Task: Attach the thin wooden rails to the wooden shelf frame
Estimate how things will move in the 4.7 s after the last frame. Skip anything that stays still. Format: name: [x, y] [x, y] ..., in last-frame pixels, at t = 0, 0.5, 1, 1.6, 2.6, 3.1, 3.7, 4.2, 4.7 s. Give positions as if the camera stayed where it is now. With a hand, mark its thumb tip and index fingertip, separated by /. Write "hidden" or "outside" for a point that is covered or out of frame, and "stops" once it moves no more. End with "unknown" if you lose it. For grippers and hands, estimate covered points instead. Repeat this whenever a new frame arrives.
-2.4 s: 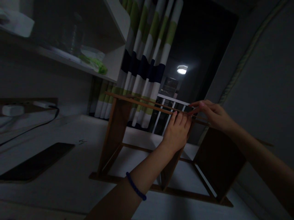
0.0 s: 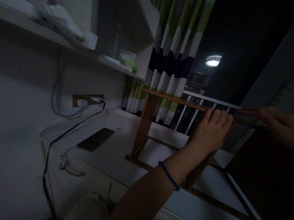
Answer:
small metal hex key: hidden hidden hidden [236, 112] [235, 111] [234, 110] [229, 109] stops
left hand: [227, 128]/[230, 116] [227, 127]/[230, 116] [226, 133]/[231, 115] [227, 133]/[231, 114] [235, 130]/[233, 115] [235, 131]/[230, 113] [233, 134]/[229, 112] [231, 134]/[227, 114] unknown

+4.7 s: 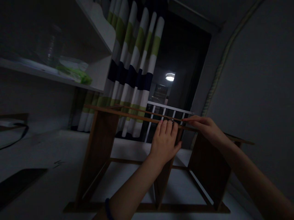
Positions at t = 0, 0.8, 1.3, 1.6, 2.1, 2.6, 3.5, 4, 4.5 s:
right hand: [188, 122]/[183, 122] [184, 119]/[178, 119] [185, 117]/[176, 119] [183, 117]/[176, 119] [185, 112]/[176, 119] [195, 117]/[186, 122] [184, 111]/[174, 121] [184, 108]/[176, 117] [198, 106]/[186, 114]

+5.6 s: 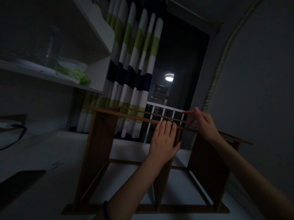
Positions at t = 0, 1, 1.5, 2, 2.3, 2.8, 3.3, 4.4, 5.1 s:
right hand: [195, 108]/[184, 119] [194, 110]/[180, 111] [186, 111]/[174, 113] [178, 110]/[169, 112] [177, 110]/[170, 114] [173, 116]/[175, 122] [173, 116]/[178, 122] [172, 116]/[180, 124] [171, 115]/[176, 124]

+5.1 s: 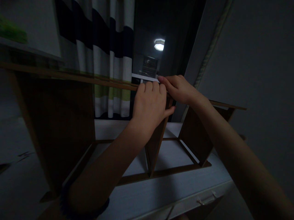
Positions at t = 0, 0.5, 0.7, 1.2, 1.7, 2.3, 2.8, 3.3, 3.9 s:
right hand: [158, 78]/[166, 92] [156, 77]/[166, 90] [156, 77]/[167, 91] [159, 80]/[175, 92] [161, 82]/[175, 93] [161, 76]/[172, 93] [162, 76]/[172, 92] [163, 76]/[174, 93] [167, 73]/[175, 90]

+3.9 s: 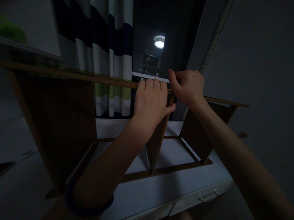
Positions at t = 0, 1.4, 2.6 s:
right hand: [168, 70]/[176, 87] [171, 70]/[176, 85] [159, 84]/[177, 92]

